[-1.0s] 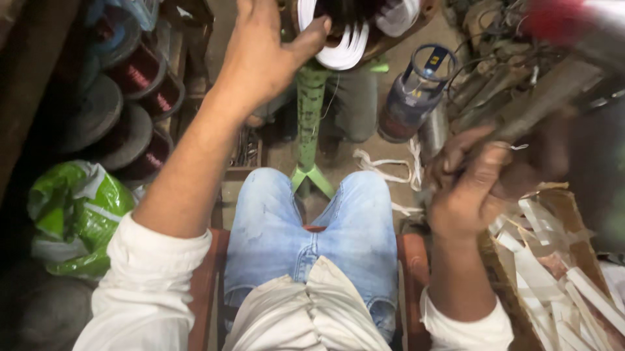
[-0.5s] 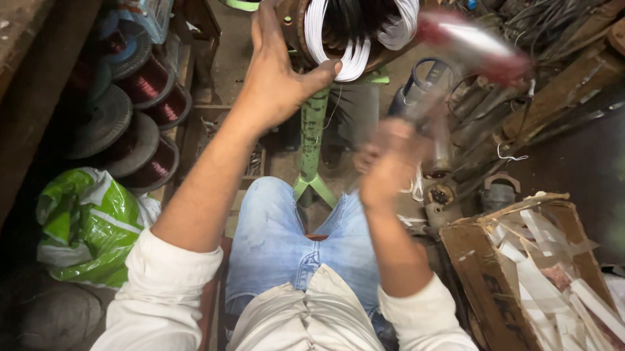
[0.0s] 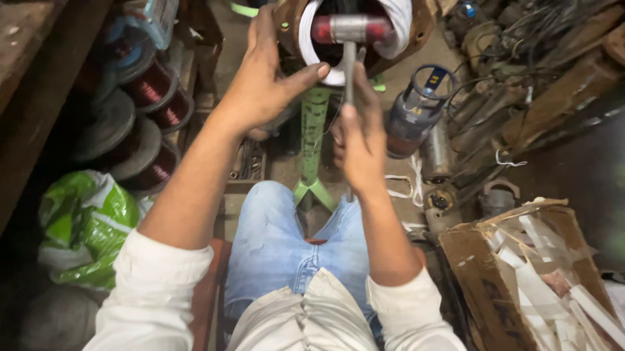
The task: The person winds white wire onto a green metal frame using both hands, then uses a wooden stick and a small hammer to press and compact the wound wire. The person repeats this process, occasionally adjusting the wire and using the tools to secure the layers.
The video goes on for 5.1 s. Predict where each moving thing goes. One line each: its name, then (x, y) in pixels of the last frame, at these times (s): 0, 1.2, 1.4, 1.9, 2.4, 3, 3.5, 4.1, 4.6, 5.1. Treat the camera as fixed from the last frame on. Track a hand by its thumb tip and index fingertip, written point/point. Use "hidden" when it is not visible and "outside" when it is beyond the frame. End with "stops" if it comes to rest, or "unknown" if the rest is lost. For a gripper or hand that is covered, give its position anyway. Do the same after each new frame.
small hammer with red-tipped head: (350, 73) (415, 104) (388, 121) (290, 265) (296, 274) stops
motor stator with white wire windings: (355, 29) (355, 29) (355, 29) (355, 29) (346, 18) (332, 2) (310, 27) (304, 26) (306, 25) (302, 21)
left hand: (323, 72)/outside (322, 73)/outside (326, 63)/outside (311, 23)/outside outside (312, 124)/(255, 87) (447, 145)/(443, 86) (320, 135)/(329, 102) (345, 90)/(321, 44) (338, 77)/(325, 46)
right hand: (365, 124)/(370, 98) (383, 143)/(404, 116) (388, 161)/(399, 133) (308, 275)/(303, 262) (322, 252)/(321, 244) (333, 241)/(332, 233) (397, 210)/(399, 202) (353, 127)/(358, 103) (365, 75)/(374, 63) (370, 69)/(339, 49)

